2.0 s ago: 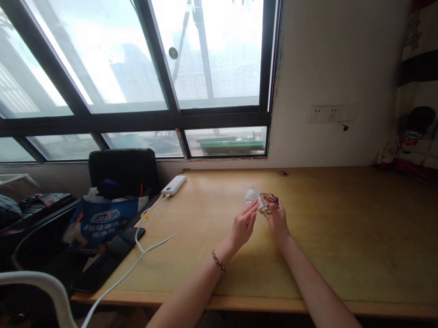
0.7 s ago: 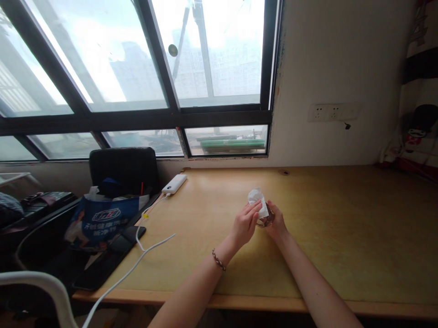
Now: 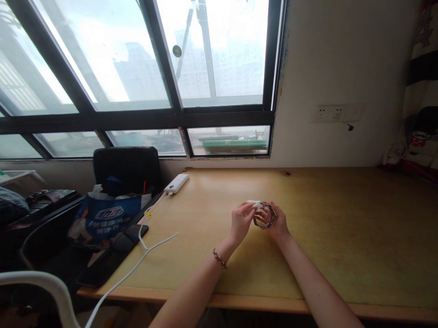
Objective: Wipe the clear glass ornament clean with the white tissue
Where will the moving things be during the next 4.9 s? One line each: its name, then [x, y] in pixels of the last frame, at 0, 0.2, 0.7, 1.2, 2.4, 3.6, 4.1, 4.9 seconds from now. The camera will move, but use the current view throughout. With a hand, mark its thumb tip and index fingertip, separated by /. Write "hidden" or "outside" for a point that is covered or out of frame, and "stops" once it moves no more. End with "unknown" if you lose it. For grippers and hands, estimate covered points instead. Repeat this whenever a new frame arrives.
clear glass ornament: [264, 215] [262, 217] [268, 210] [264, 209] [258, 201] [319, 192] stops
white tissue: [254, 204] [252, 207] [258, 218] [262, 227] [253, 215] [256, 212] [257, 210] [264, 223]
left hand: [256, 208]/[259, 205] [255, 209]/[258, 211] [259, 211]/[259, 221] [255, 207]/[267, 212] [252, 204]/[256, 207] [252, 202]/[255, 205] [252, 202]/[255, 205] [255, 205]/[264, 212]
right hand: [270, 203]/[264, 205] [266, 204]/[263, 206] [277, 201]/[274, 201] [273, 200]/[268, 201] [256, 212]/[254, 209] [318, 197]/[319, 196] [318, 199]/[317, 195] [268, 216]/[265, 217]

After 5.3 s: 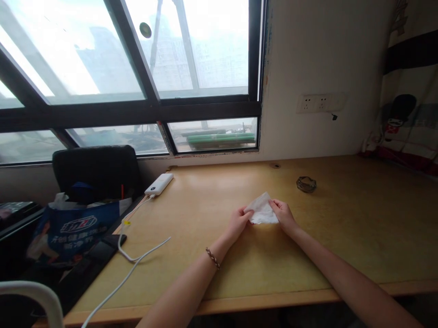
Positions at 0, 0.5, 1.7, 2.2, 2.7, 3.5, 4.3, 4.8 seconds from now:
left hand: [255, 211]/[256, 214] [252, 211]/[254, 209] [251, 209]/[254, 211] [244, 212]/[245, 211] [254, 220]/[260, 221] [259, 218]/[260, 216] [264, 228]/[266, 227] [256, 212]/[261, 225]
right hand: [270, 201]/[268, 208] [267, 203]/[262, 205] [266, 205]/[262, 206] [270, 212]/[268, 212] [269, 204]/[271, 196] [273, 198]/[267, 195] [270, 201]/[257, 202] [278, 194]/[268, 192]

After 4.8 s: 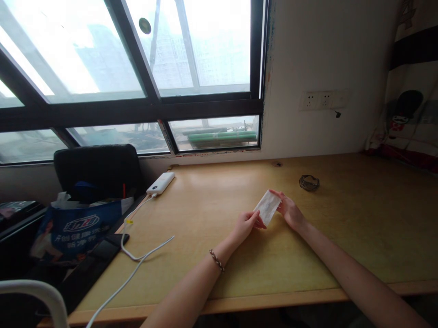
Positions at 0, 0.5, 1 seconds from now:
white tissue: [267, 207] [258, 204] [257, 208]
left hand: [260, 211]/[264, 224] [243, 203]/[249, 213] [240, 203]/[244, 203]

